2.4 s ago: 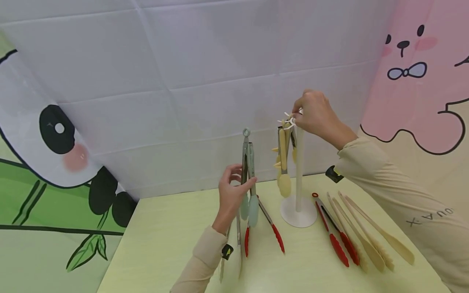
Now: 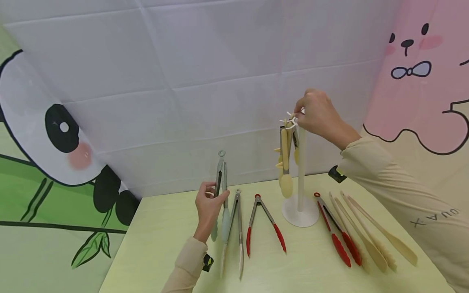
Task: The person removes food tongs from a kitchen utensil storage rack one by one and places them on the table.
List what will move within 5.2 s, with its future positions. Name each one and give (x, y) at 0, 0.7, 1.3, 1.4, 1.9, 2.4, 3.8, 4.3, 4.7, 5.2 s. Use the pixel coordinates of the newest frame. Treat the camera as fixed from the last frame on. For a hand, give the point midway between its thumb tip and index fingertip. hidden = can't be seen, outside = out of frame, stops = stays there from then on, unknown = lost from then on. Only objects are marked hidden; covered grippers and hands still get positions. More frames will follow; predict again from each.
mint green tongs: (221, 195) (220, 198) (219, 201) (218, 203) (219, 211) (218, 215) (207, 209) (201, 198) (190, 197) (190, 197)
left hand: (217, 187) (212, 192) (208, 198) (207, 200) (205, 205) (205, 210) (206, 214) (205, 210) (205, 204) (210, 187)

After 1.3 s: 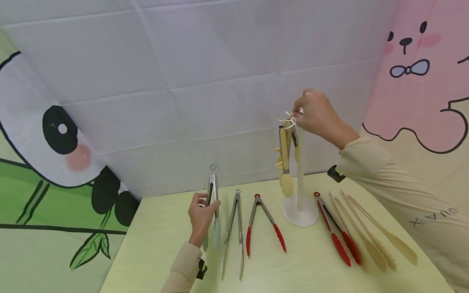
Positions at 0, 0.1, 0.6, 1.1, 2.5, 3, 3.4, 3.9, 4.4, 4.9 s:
mint green tongs: (212, 206) (211, 208) (214, 214) (214, 218) (203, 210) (198, 199) (185, 199) stops
left hand: (208, 198) (207, 200) (204, 205) (205, 210) (205, 214) (204, 210) (205, 204) (209, 187) (219, 175) (229, 163)

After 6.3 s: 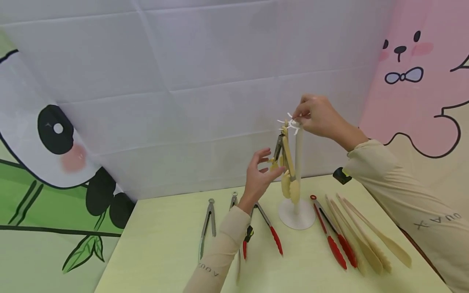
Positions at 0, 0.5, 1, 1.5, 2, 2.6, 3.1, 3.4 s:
yellow-tipped steel tongs: (284, 160) (285, 162) (285, 163) (281, 165) (274, 168) (265, 174) (256, 177) (251, 178)
left hand: (270, 157) (279, 157) (279, 156) (275, 156) (269, 160) (260, 164) (251, 168) (246, 169)

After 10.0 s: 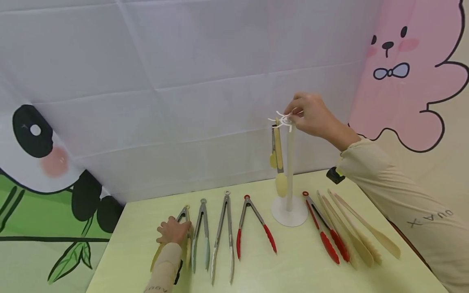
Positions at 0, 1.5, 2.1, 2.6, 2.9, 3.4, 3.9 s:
left hand: (176, 222) (193, 173) (207, 166) (222, 163) (231, 158) (245, 150) (256, 143)

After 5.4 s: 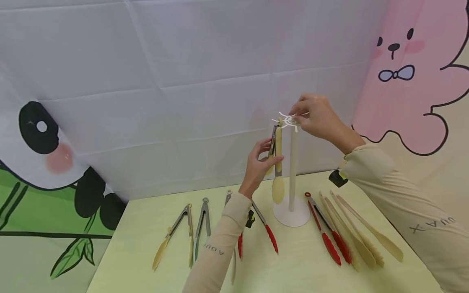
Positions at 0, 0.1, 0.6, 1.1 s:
yellow-tipped steel tongs: (276, 160) (275, 160) (266, 159) (253, 155)
left hand: (270, 147) (270, 147) (261, 146) (247, 143)

